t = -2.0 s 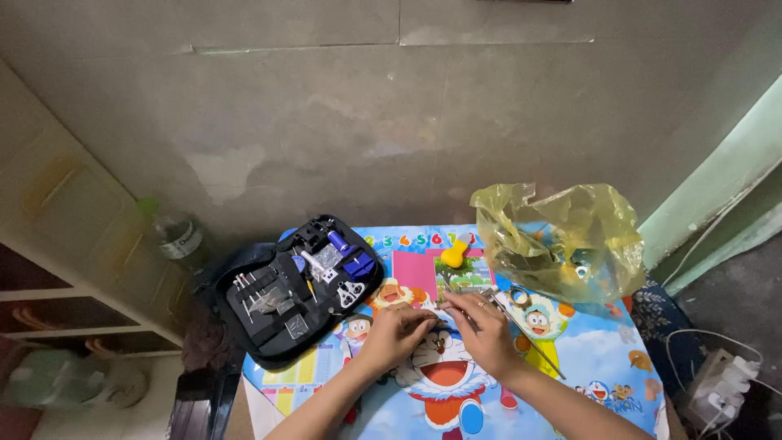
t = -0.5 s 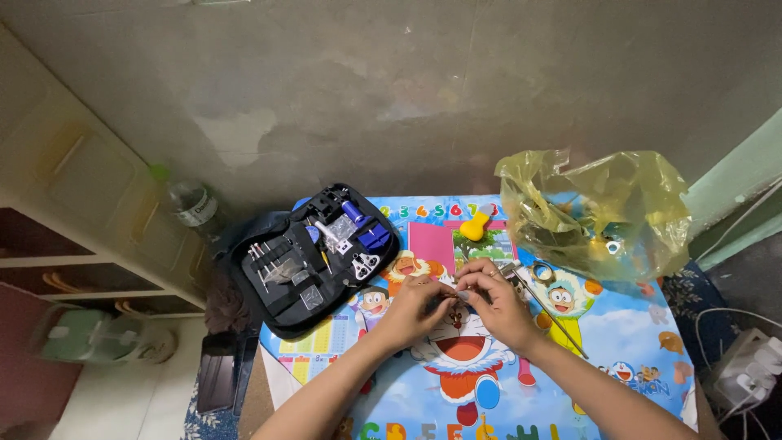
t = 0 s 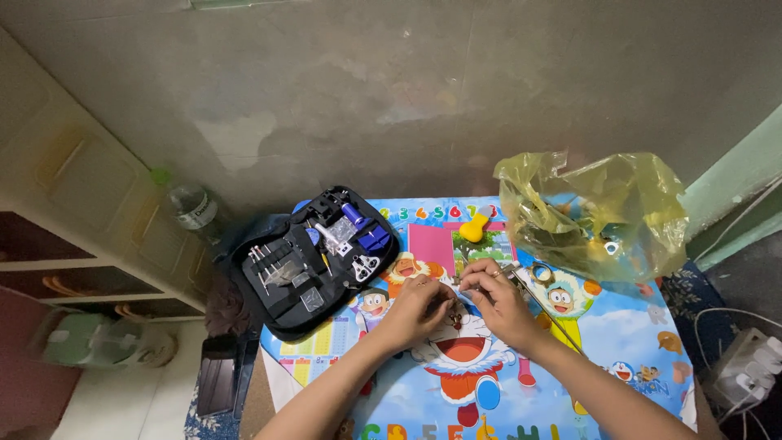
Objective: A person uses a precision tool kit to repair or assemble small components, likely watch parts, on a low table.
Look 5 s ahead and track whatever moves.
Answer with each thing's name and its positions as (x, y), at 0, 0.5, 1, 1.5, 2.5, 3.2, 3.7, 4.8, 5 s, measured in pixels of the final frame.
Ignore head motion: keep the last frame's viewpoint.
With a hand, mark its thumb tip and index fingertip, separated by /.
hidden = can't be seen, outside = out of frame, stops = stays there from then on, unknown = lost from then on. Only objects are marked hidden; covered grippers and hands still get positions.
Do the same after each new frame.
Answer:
left hand: (449, 305)/(452, 301) (444, 284)/(448, 281) (445, 294)/(450, 286) (417, 328)/(412, 312) (443, 292)/(433, 290) (447, 300)/(450, 296) stops
right hand: (470, 287)/(461, 292) (472, 287)/(464, 286) (456, 299)/(454, 293) (458, 298)/(459, 295) (455, 300)/(454, 297) (454, 303)/(452, 297) (461, 300)/(454, 294) stops

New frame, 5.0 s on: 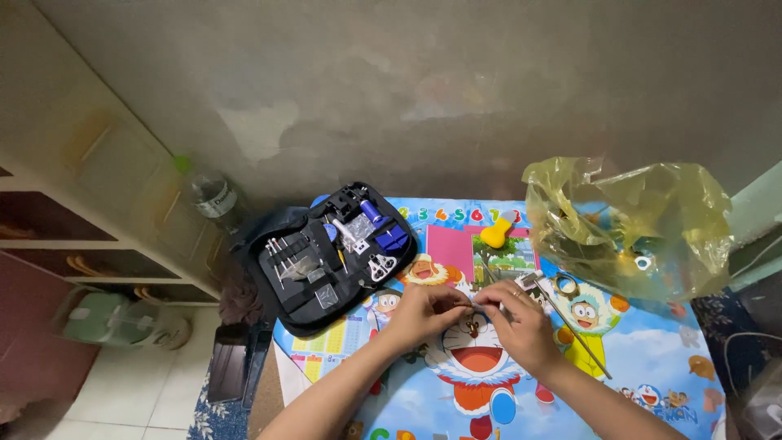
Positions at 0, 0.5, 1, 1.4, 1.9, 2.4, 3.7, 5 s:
left hand: (469, 310)/(472, 306) (464, 302)/(464, 301) (463, 304)/(461, 306) (454, 303)/(462, 304) (464, 307)/(465, 306) (469, 312)/(472, 314) (467, 313)/(464, 319) (461, 311)/(462, 323)
right hand: (482, 306)/(475, 299) (483, 305)/(477, 297) (486, 306)/(475, 300) (485, 304)/(474, 302) (468, 314)/(464, 301) (474, 317)/(470, 306) (464, 320)/(463, 309) (469, 320)/(470, 315)

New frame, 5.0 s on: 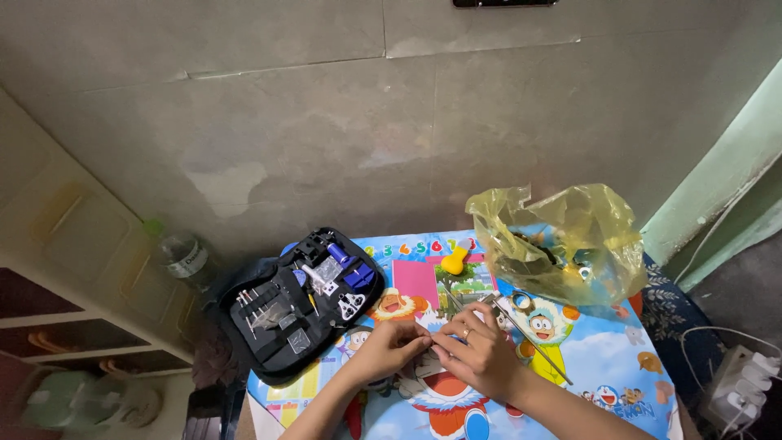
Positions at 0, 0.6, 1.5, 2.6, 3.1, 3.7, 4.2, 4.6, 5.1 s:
small metal watch part: (431, 339) (429, 334) (433, 339) (434, 338) (436, 339) (429, 316) (419, 311) stops
left hand: (429, 339)/(431, 350) (429, 335)/(431, 344) (428, 340)/(432, 347) (435, 339)/(439, 341) (436, 341)/(436, 343) (421, 320)/(419, 319) (415, 316)/(412, 306) (412, 314)/(410, 310) (415, 318)/(410, 314)
right hand: (435, 345)/(434, 339) (438, 341)/(427, 328) (430, 345)/(433, 337) (435, 346)/(433, 332) (437, 346)/(433, 337) (437, 333)/(434, 321) (432, 341)/(436, 333) (468, 306)/(463, 307) (481, 387)/(474, 378)

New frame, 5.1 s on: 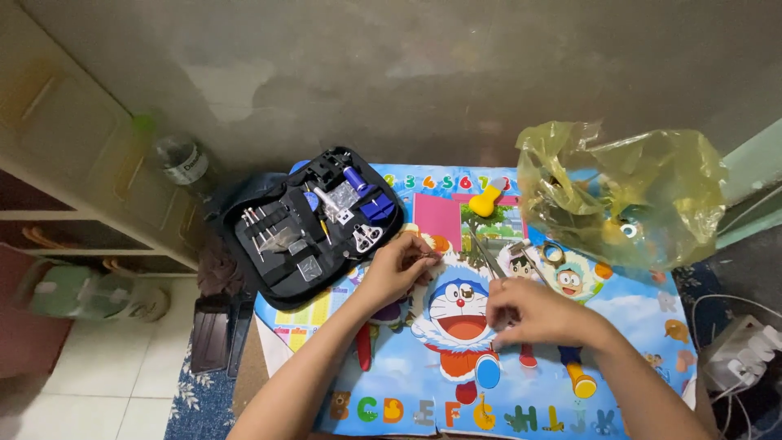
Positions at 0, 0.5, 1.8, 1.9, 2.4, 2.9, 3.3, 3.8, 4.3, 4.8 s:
small metal watch part: (439, 257) (450, 271) (468, 291) (461, 284) (456, 276) (463, 290) stops
left hand: (435, 260)/(431, 255) (448, 274)/(443, 272) (466, 294)/(464, 296) (459, 282)/(455, 283) (454, 276)/(450, 276) (460, 291)/(461, 290) stops
right hand: (498, 337)/(491, 327) (491, 361)/(480, 356) (472, 291)/(467, 291) (474, 299)/(471, 299) (457, 314)/(458, 311) (467, 296)/(462, 294) (467, 295)/(469, 294) (469, 292)/(462, 291) stops

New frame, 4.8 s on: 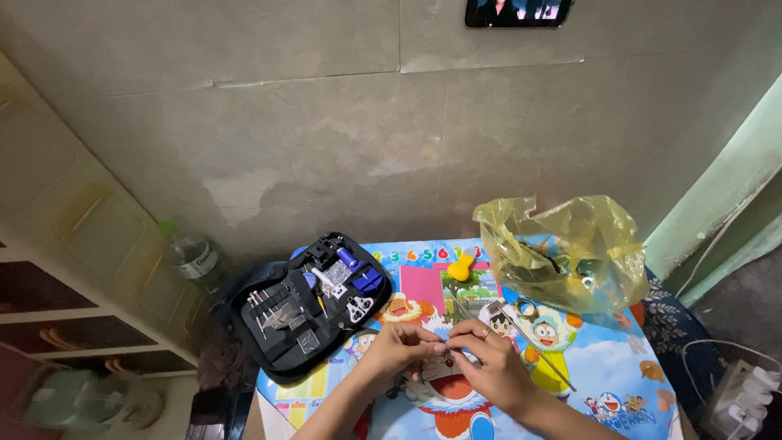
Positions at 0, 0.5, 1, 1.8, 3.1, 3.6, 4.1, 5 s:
right hand: (452, 351)/(446, 343) (451, 361)/(443, 353) (445, 362)/(437, 345) (480, 349)/(473, 346) (464, 377)/(472, 381) (458, 347)/(451, 344) (459, 344)/(449, 340) (461, 348)/(451, 346)

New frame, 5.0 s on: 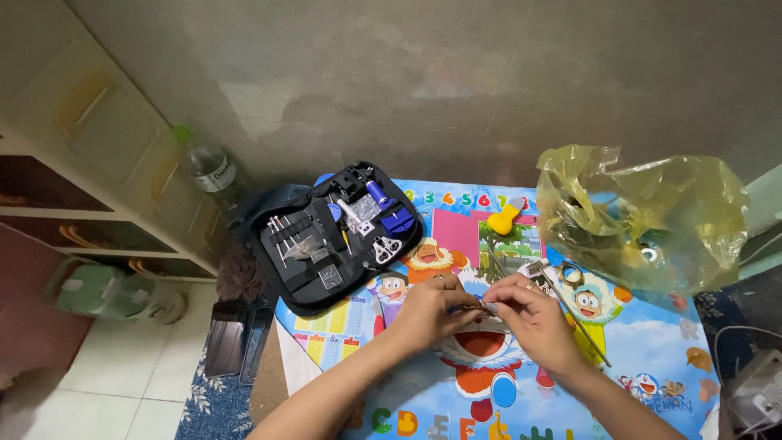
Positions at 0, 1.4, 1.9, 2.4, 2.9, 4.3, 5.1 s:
left hand: (481, 315)/(480, 304) (480, 314)/(477, 309) (478, 315)/(476, 313) (477, 311)/(477, 310) (470, 316)/(474, 316) stops
right hand: (495, 305)/(484, 302) (489, 310)/(484, 308) (487, 309)/(481, 310) (485, 308)/(487, 311) (484, 308)/(485, 312) (492, 314)/(476, 310) (478, 314)/(477, 313)

